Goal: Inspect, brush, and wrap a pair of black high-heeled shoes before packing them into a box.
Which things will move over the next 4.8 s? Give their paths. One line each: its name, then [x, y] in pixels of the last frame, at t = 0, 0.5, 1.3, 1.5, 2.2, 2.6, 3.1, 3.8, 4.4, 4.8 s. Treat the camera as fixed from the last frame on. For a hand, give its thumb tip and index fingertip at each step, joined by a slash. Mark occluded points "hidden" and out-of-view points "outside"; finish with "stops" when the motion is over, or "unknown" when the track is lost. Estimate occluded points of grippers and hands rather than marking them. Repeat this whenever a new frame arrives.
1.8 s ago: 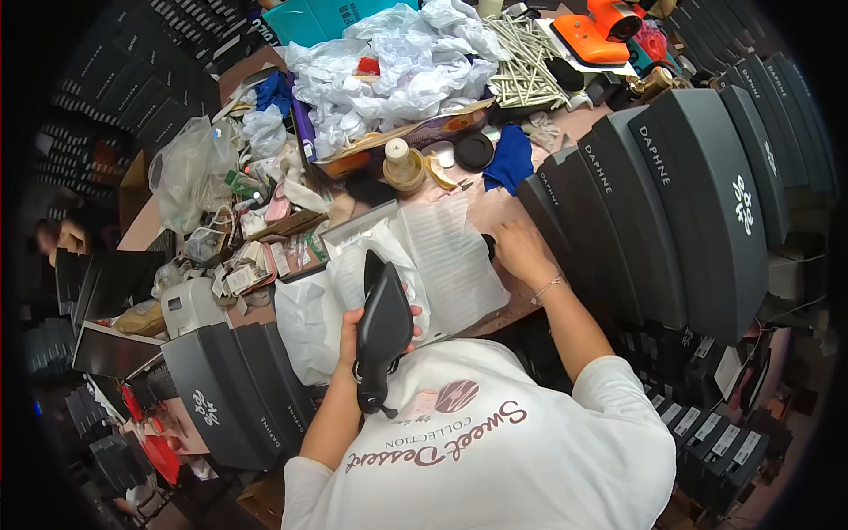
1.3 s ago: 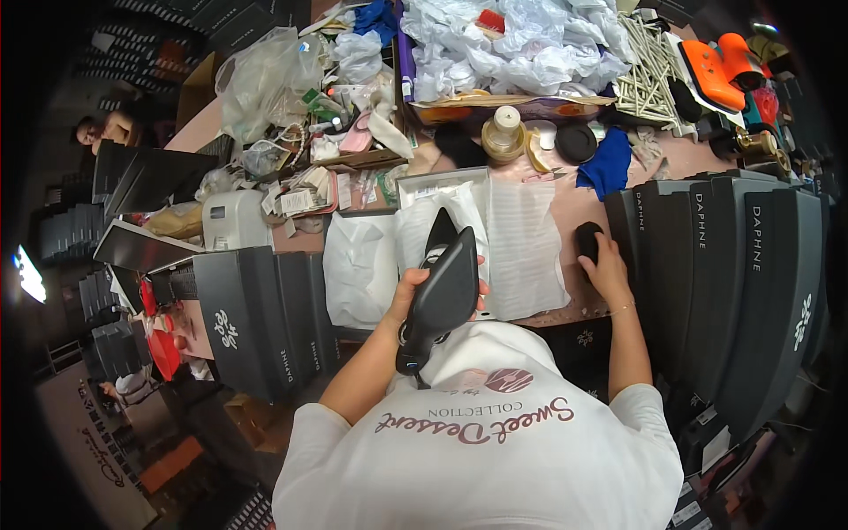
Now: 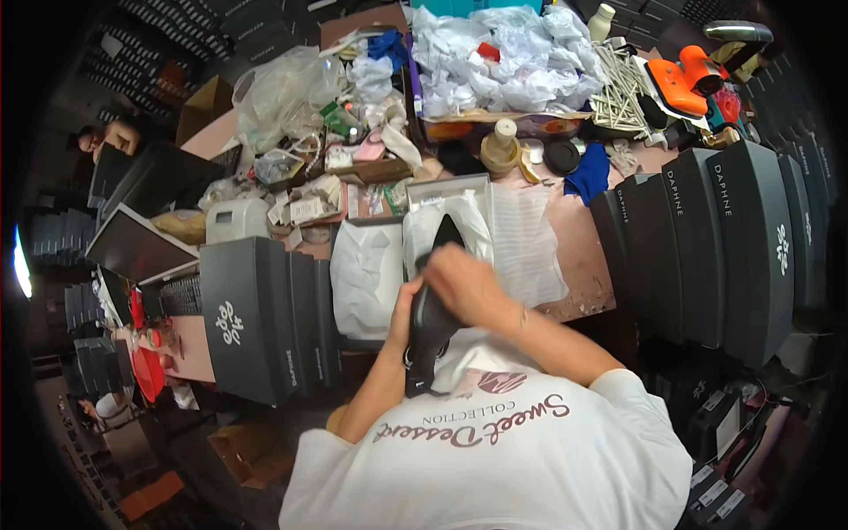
black high-heeled shoe: [429, 325] [386, 274] [377, 239] [377, 239] [377, 239] [377, 239] [377, 239] hidden hidden [383, 247]
black high-heeled shoe: [447, 236] [447, 236] [414, 256] [440, 270] [428, 283] [414, 277] [364, 258] [335, 258] [379, 239] [428, 264]
black oval sponge pad: [484, 226] [468, 233] [562, 162] [483, 237] [443, 299] [451, 273] [460, 244] [431, 291] [448, 307] [478, 271]
left hand: [408, 271]/[444, 270] [381, 248]/[379, 227] [436, 293]/[434, 282] [455, 303]/[458, 291] [445, 316]/[447, 299] [398, 274]/[429, 270] [375, 249]/[381, 248] [320, 245]/[353, 236] [368, 232]/[403, 231] [398, 277]/[373, 261]
right hand: [429, 299]/[433, 295] [467, 233]/[471, 233] [566, 162]/[565, 152] [498, 235]/[495, 217] [438, 282]/[444, 277] [437, 329]/[428, 326] [463, 240]/[462, 230] [434, 303]/[416, 292] [462, 306]/[449, 293] [477, 261]/[473, 253]

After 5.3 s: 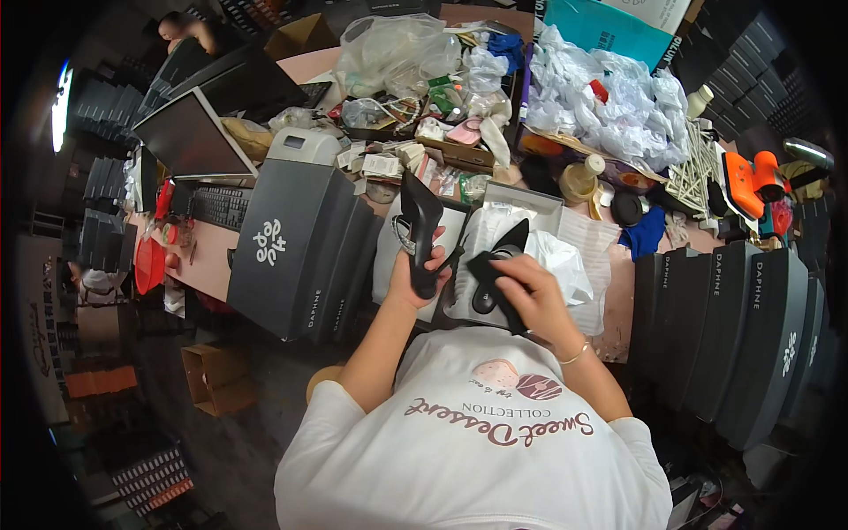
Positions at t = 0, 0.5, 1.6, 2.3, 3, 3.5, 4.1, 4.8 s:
black high-heeled shoe: [420, 231] [425, 229] [430, 281] [444, 269] [491, 253] [508, 270] [502, 258] [501, 239]
black high-heeled shoe: [502, 256] [502, 256] [502, 264] [529, 216] stops
black oval sponge pad: [492, 281] [462, 285] [604, 273] stops
yellow shoe brush: hidden hidden hidden hidden hidden hidden [594, 92] [621, 60]
white wrapping tissue sheet: [560, 265] [560, 265] [560, 265] [557, 271] [534, 266] [542, 280] stops
left hand: [418, 235]/[439, 232] [426, 235]/[446, 226] [413, 269]/[425, 276] [436, 302]/[452, 287] [478, 292]/[486, 273] [498, 314]/[503, 289] [496, 303]/[499, 274] [499, 286]/[501, 259]
right hand: [501, 282]/[494, 266] [463, 292]/[456, 272] [499, 295]/[499, 283] [570, 260]/[570, 264] [521, 288]/[524, 290] [580, 244]/[580, 240] [606, 89]/[599, 81] [621, 72]/[626, 63]

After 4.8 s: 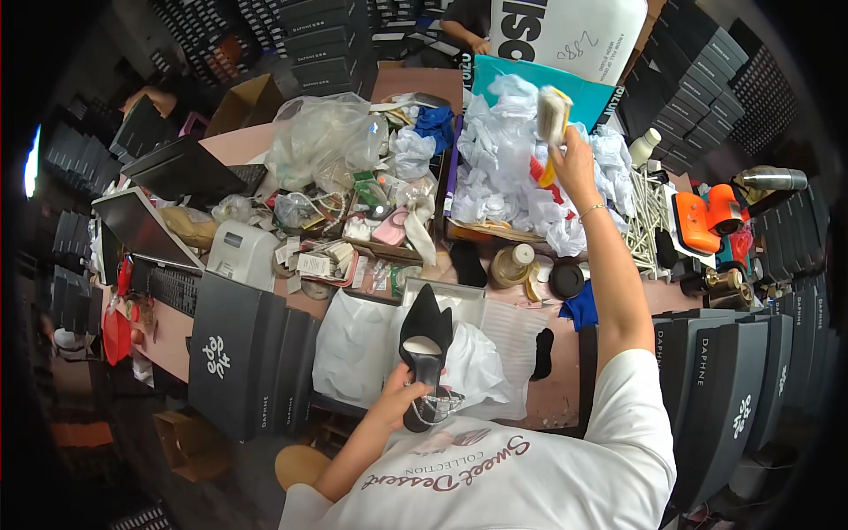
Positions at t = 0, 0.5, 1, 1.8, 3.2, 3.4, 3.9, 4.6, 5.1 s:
black high-heeled shoe: [424, 348] [417, 370] [413, 389] [356, 355] [366, 360] stops
black high-heeled shoe: [448, 322] [448, 322] [448, 322] [448, 322] [417, 377] [433, 360] [409, 375] [421, 354] [428, 353]
yellow shoe brush: [554, 130] [409, 350] [477, 339] [478, 313] [469, 338] [435, 388] [465, 362] [566, 361] [566, 361]
small crumpled white paper wad: hidden [647, 254] [647, 254] [647, 254] [647, 254] [647, 254] [647, 254] [647, 254] [658, 201]
left hand: [428, 388]/[430, 359] [415, 388]/[405, 349] [402, 419]/[420, 392] [349, 362]/[340, 346] [409, 388]/[413, 380] [407, 408]/[410, 378] [391, 395]/[385, 361] [411, 378]/[398, 357] [506, 234]/[517, 193]
right hand: [554, 144]/[560, 133] [489, 323]/[465, 298] [512, 367]/[502, 348] [484, 345]/[492, 315] [502, 359]/[489, 337] [506, 373]/[492, 356] [496, 395]/[488, 368] [601, 288]/[627, 271] [651, 210]/[660, 208]

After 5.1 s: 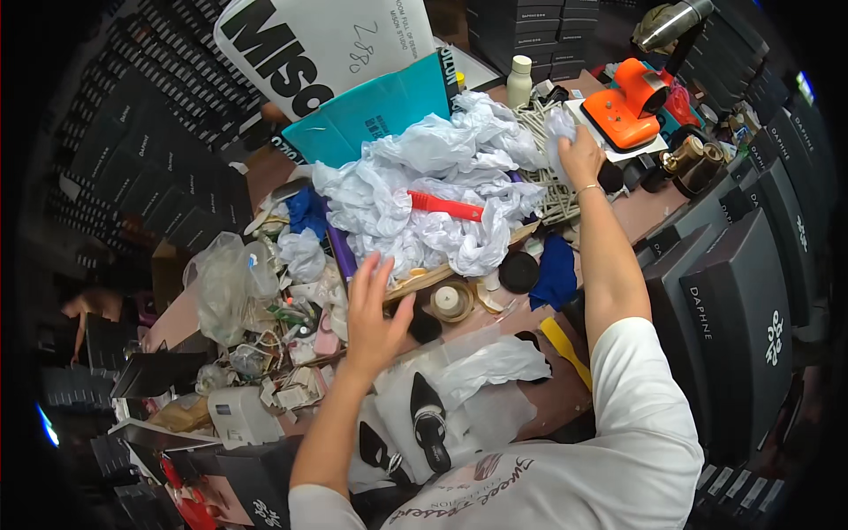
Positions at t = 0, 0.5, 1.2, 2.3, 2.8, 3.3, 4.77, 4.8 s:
crumpled white stuffing paper: hidden hidden hidden [398, 258] [392, 269] [388, 351] [401, 399] [404, 393]
small crumpled white paper wad: [560, 135] [478, 133] hidden hidden hidden hidden hidden hidden
left hand: [409, 300]/[389, 257] [401, 183]/[410, 165] [390, 243]/[392, 214] [393, 231]/[385, 202] [382, 293]/[367, 269] [386, 354]/[387, 344] [415, 403]/[417, 388] [421, 405]/[422, 390]
right hand: [564, 142]/[572, 132] [494, 147]/[492, 124] [419, 219]/[400, 212] [435, 222]/[443, 232] [429, 245]/[433, 244] [396, 339]/[384, 310] [455, 422]/[448, 396] [443, 426]/[437, 402]

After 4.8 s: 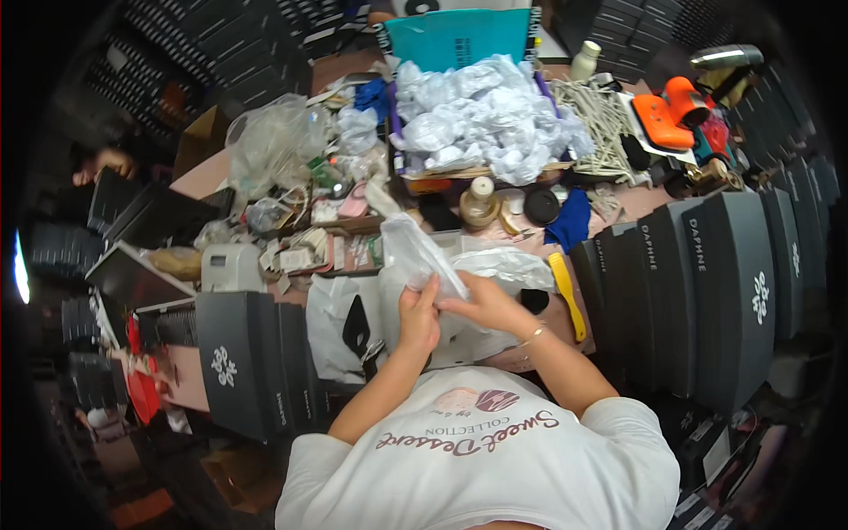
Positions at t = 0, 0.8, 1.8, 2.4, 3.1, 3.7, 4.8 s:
crumpled white stuffing paper: [420, 258] [390, 221] [421, 290] [411, 338] [422, 334] [412, 310] [430, 336]
left hand: [431, 277]/[434, 266] [405, 259]/[400, 272] [380, 258]/[444, 251] [375, 298]/[382, 279] [393, 309]/[396, 285] [369, 320]/[381, 293] [377, 305]/[405, 285]
right hand: [446, 304]/[444, 283] [539, 180]/[543, 170] [456, 348]/[452, 329] [486, 327]/[471, 320] [463, 325]/[455, 309] [441, 296]/[447, 282] [450, 303]/[446, 294]

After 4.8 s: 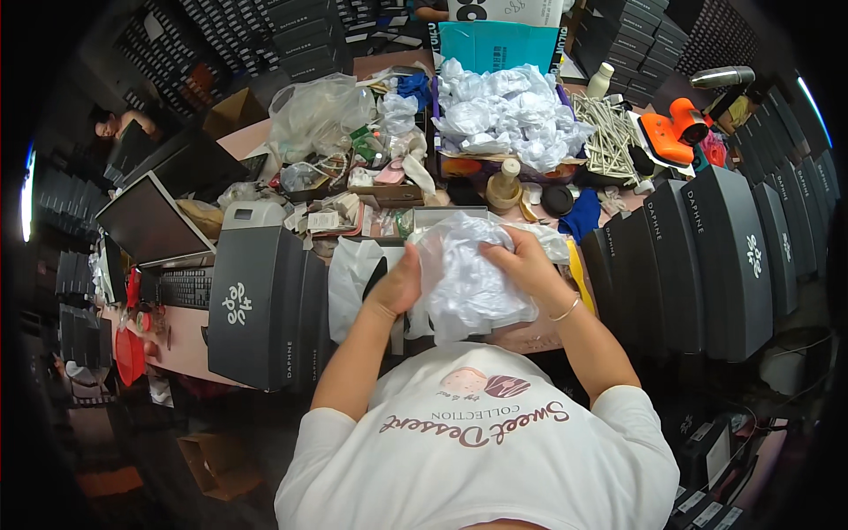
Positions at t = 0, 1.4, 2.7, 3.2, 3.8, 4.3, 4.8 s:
crumpled white stuffing paper: [466, 276] [470, 269] [442, 284] [459, 278] [446, 289] [452, 282] [475, 292]
left hand: [421, 239]/[444, 231] [419, 303]/[421, 297] [423, 264]/[445, 262] [434, 270]/[431, 248] [448, 287]/[457, 278] [441, 299]/[456, 268] [466, 306]/[467, 284]
right hand: [484, 250]/[481, 245] [514, 272]/[494, 245] [484, 288]/[454, 270] [532, 278]/[526, 249] [480, 298]/[464, 266] [483, 283]/[480, 263] [469, 274]/[456, 271]

